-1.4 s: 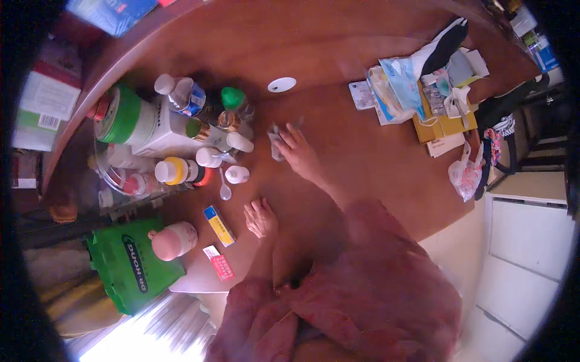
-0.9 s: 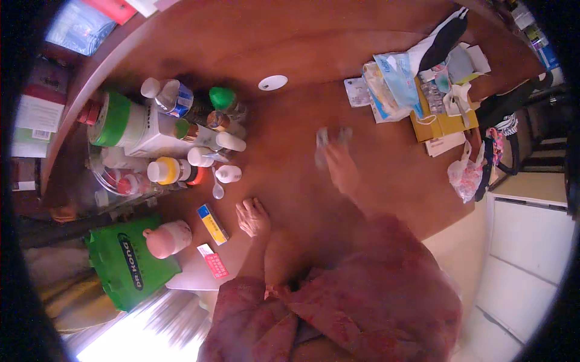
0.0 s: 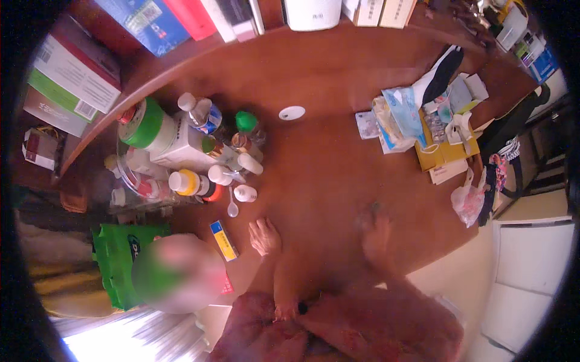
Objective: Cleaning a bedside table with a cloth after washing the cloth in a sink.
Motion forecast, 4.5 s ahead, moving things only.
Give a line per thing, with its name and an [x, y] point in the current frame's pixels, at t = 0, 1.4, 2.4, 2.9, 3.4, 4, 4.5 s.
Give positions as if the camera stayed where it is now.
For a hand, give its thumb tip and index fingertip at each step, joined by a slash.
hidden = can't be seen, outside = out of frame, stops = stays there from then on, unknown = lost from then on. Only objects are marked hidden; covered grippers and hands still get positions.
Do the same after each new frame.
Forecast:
gray cleaning cloth: [370, 217] [368, 197] [383, 183] [398, 189] [428, 207] [306, 283] [323, 266]
small clear packet: [367, 125] [398, 109] [408, 107] stops
left hand: [268, 220]/[265, 221] [266, 221]/[261, 221] [264, 221]/[259, 223] [264, 218]/[258, 220] [258, 218]/[251, 220] [256, 218]/[250, 217] [301, 245]/[298, 243]
right hand: [364, 228]/[367, 212] [392, 133]/[401, 122] [373, 199]/[372, 183] [388, 199]/[390, 186] [419, 214]/[422, 205] [317, 287]/[317, 275] [321, 276]/[318, 267]

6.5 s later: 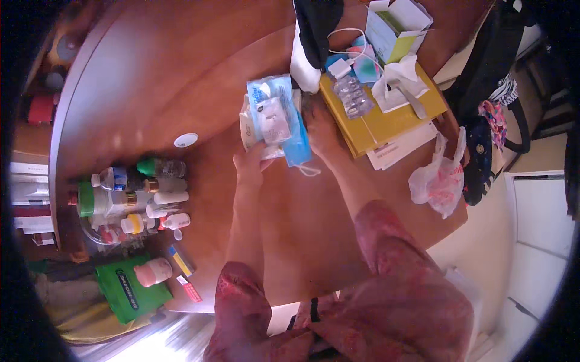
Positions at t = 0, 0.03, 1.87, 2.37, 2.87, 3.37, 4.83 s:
gray cleaning cloth: [308, 104] [310, 103] [452, 181] [333, 250] [290, 269] [347, 210] [312, 253]
small clear packet: [274, 120] [276, 119] [286, 109] stops
stack of face mask packs: [274, 122] [276, 120] [284, 115] stops
white and pink plastic bag: [439, 181] [439, 181] [384, 67] [377, 78] stops
small blue and yellow box: [181, 261] [181, 261] [181, 261] [181, 261] [181, 261] [181, 261] [212, 245]
red and white card: [189, 289] [189, 289] [189, 289] [189, 289] [189, 289] [189, 289] [226, 246]
left hand: [262, 144]/[258, 140] [263, 144]/[260, 140] [384, 118]/[385, 85] [288, 201]/[275, 183] [201, 278]/[195, 273] [198, 313]/[194, 310] [231, 253]/[225, 248]
right hand: [307, 119]/[306, 107] [307, 121]/[306, 107] [435, 195]/[439, 181] [337, 260]/[335, 249] [300, 271]/[301, 263] [332, 214]/[336, 200] [312, 269]/[304, 261]

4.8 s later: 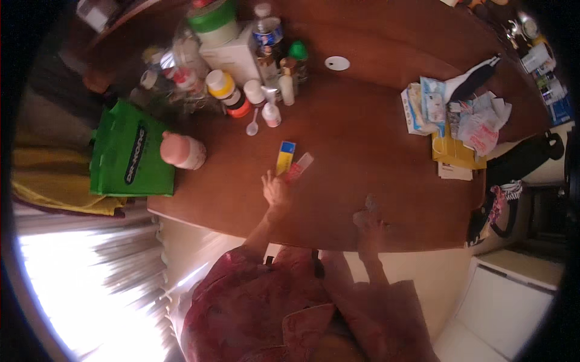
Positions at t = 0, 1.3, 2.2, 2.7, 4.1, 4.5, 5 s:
gray cleaning cloth: [371, 213] [325, 211] [449, 235] [390, 230] stops
small blue and yellow box: [285, 158] [379, 97] stops
red and white card: [299, 167] [279, 180] [293, 313] [279, 299] [285, 192] hidden hidden
left hand: [288, 178]/[283, 171] [274, 194]/[276, 189] [291, 318]/[294, 313] [279, 306]/[282, 301] [263, 294]/[267, 293] [256, 293]/[260, 292] [225, 287]/[232, 286]
right hand: [360, 228]/[359, 217] [325, 221]/[322, 218] [432, 240]/[446, 230] [344, 252]/[351, 241] [280, 198]/[282, 195] [281, 200]/[285, 193] [284, 256]/[285, 253]

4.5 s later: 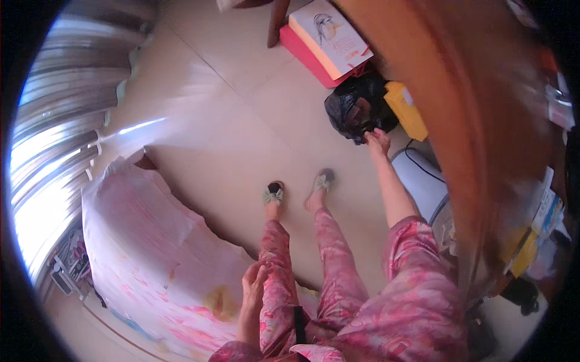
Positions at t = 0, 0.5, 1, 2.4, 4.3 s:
gray cleaning cloth: [480, 287] [480, 287] [480, 287] [480, 187] [472, 237]
left hand: [262, 268]/[264, 263] [238, 275]/[247, 268] [295, 283]/[298, 279] [495, 234]/[488, 219] [503, 243]/[498, 211]
right hand: [362, 135]/[369, 130] [385, 258]/[385, 251] [478, 280]/[486, 280] [463, 206]/[477, 188] [468, 241]/[476, 237]

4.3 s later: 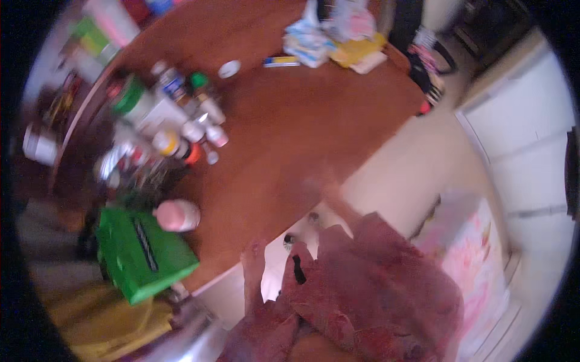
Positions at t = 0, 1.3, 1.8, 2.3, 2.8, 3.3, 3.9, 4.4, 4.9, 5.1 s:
gray cleaning cloth: [317, 182] [491, 163] [506, 106] [523, 107] [507, 73] [492, 48] [486, 34] [487, 30] [499, 37] [502, 35]
left hand: [272, 238]/[267, 233] [482, 147]/[480, 147] [501, 106]/[498, 106] [518, 92]/[517, 92] [505, 60]/[504, 62] [485, 39]/[483, 41] [479, 33]/[480, 35] [486, 28]/[486, 31] [495, 37]/[495, 38] [492, 34]/[491, 35]
right hand: [325, 177]/[326, 166] [491, 174]/[490, 177] [507, 154]/[505, 155] [520, 140]/[516, 140] [505, 80]/[502, 80] [495, 52]/[494, 52] [486, 34]/[485, 33] [487, 35]/[488, 35] [502, 36]/[500, 37] [503, 37]/[501, 38]

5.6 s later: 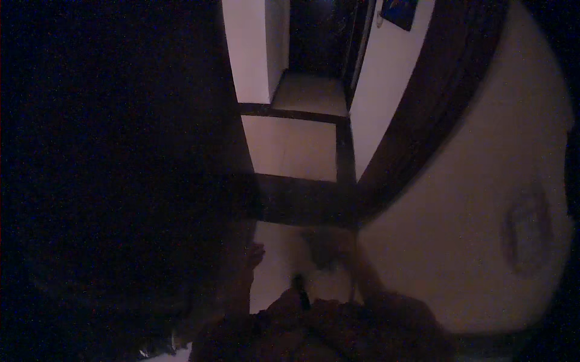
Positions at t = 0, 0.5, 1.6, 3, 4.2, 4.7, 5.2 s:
gray cleaning cloth: [324, 247] [366, 340] [130, 269] [99, 182] hidden [62, 133] [74, 126]
left hand: [276, 210]/[280, 212] [306, 310]/[308, 308] [114, 274]/[120, 271] [50, 170]/[46, 173] [47, 162]/[42, 161] [55, 139]/[51, 138] [67, 137]/[66, 137]
right hand: [365, 248]/[362, 238] [380, 328]/[378, 317] [116, 272]/[119, 272] [97, 176]/[99, 179] unknown

